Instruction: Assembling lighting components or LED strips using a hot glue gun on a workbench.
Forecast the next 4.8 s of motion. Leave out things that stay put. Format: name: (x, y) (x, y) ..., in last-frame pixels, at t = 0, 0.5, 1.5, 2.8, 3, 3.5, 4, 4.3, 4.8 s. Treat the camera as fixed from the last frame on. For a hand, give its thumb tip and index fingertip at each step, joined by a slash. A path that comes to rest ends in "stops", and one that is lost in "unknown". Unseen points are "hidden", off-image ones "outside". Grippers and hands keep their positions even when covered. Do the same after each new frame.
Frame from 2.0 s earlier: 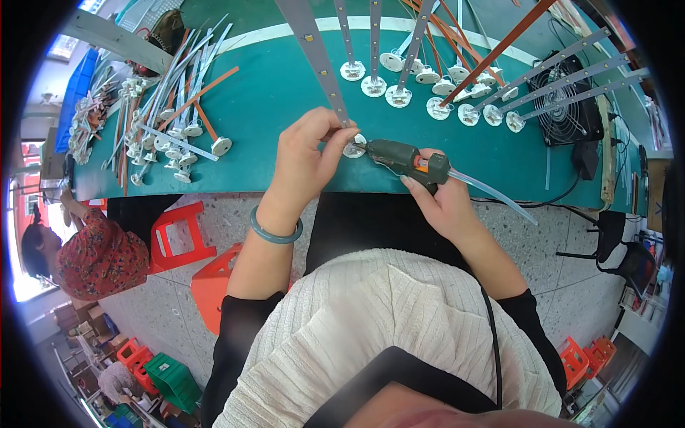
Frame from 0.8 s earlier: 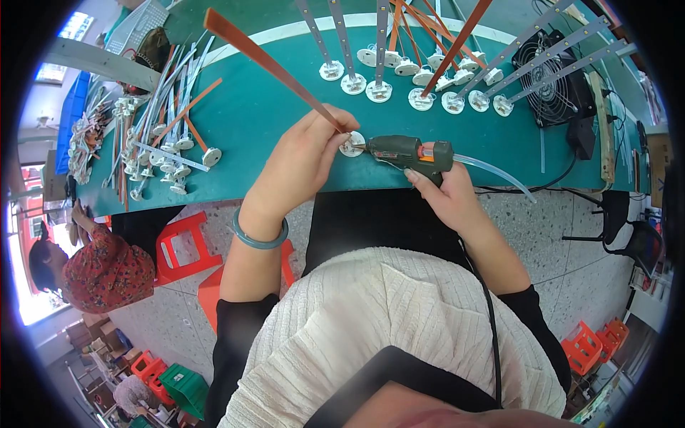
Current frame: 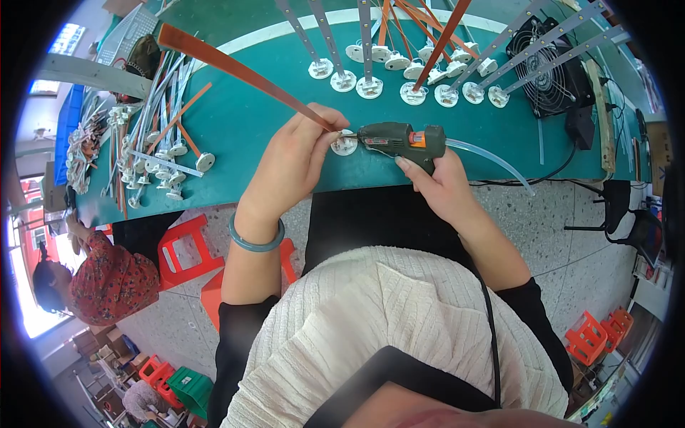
dark green hot glue gun: (405, 141) (407, 147) (408, 159) (472, 138) (471, 136) (488, 141) (483, 132) (487, 135) (445, 143)
LED strip with round white base: (260, 83) (262, 72) (296, 74) (383, 34) (377, 37) stops
LED strip with round white base: (165, 163) (165, 163) (165, 163) (165, 163) (165, 163) (165, 163) (165, 163) (159, 118) (225, 142)
left hand: (332, 133)/(339, 123) (334, 132)/(342, 120) (338, 126)/(337, 121) (385, 90)/(380, 82) (374, 114)/(364, 94) (217, 169)/(210, 184) (128, 161)/(114, 138) (141, 151)/(141, 143) (233, 139)/(235, 128)
right hand: (400, 162)/(399, 146) (403, 169)/(403, 152) (403, 177)/(412, 154) (473, 155)/(457, 137) (470, 155)/(455, 137) (490, 157)/(476, 135) (488, 151)/(477, 131) (488, 154)/(477, 136) (444, 162)/(433, 143)

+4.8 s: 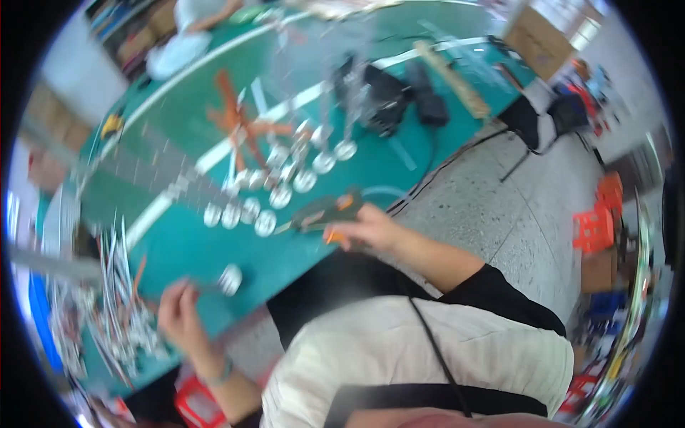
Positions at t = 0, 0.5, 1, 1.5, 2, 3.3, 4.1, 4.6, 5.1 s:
dark green hot glue gun: (330, 213) (321, 238) (313, 243) (314, 239) (318, 235) (314, 242) stops
LED strip with round white base: (177, 293) (206, 209) (210, 217) (215, 212) (187, 234) (198, 222) (208, 218) (201, 222) (200, 222)
left hand: (182, 288)/(180, 279) (257, 254)/(254, 250) (259, 254)/(255, 251) (260, 253)/(256, 252) (257, 258)/(257, 251) (259, 256)/(261, 248) stops
right hand: (335, 228)/(322, 218) (327, 253)/(317, 238) (321, 255)/(313, 239) (320, 256)/(316, 239) (323, 254)/(318, 241) (322, 257)/(318, 242) stops

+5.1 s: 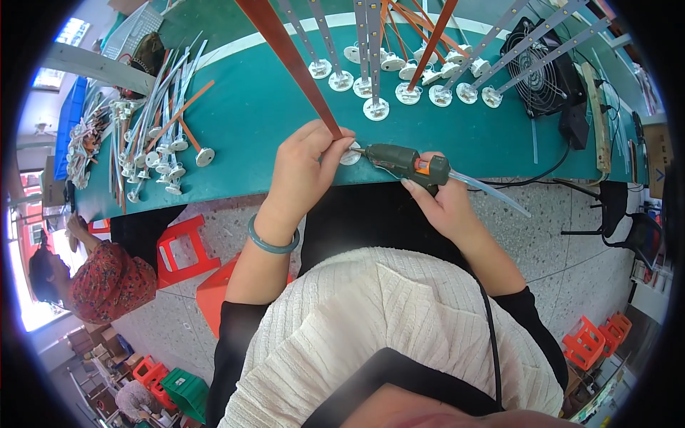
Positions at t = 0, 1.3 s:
dark green hot glue gun: (408, 165) (447, 143)
LED strip with round white base: (298, 71) (274, 37)
left hand: (348, 140)/(346, 136) (334, 97)/(320, 81)
right hand: (406, 184)/(413, 165) (443, 164)/(431, 154)

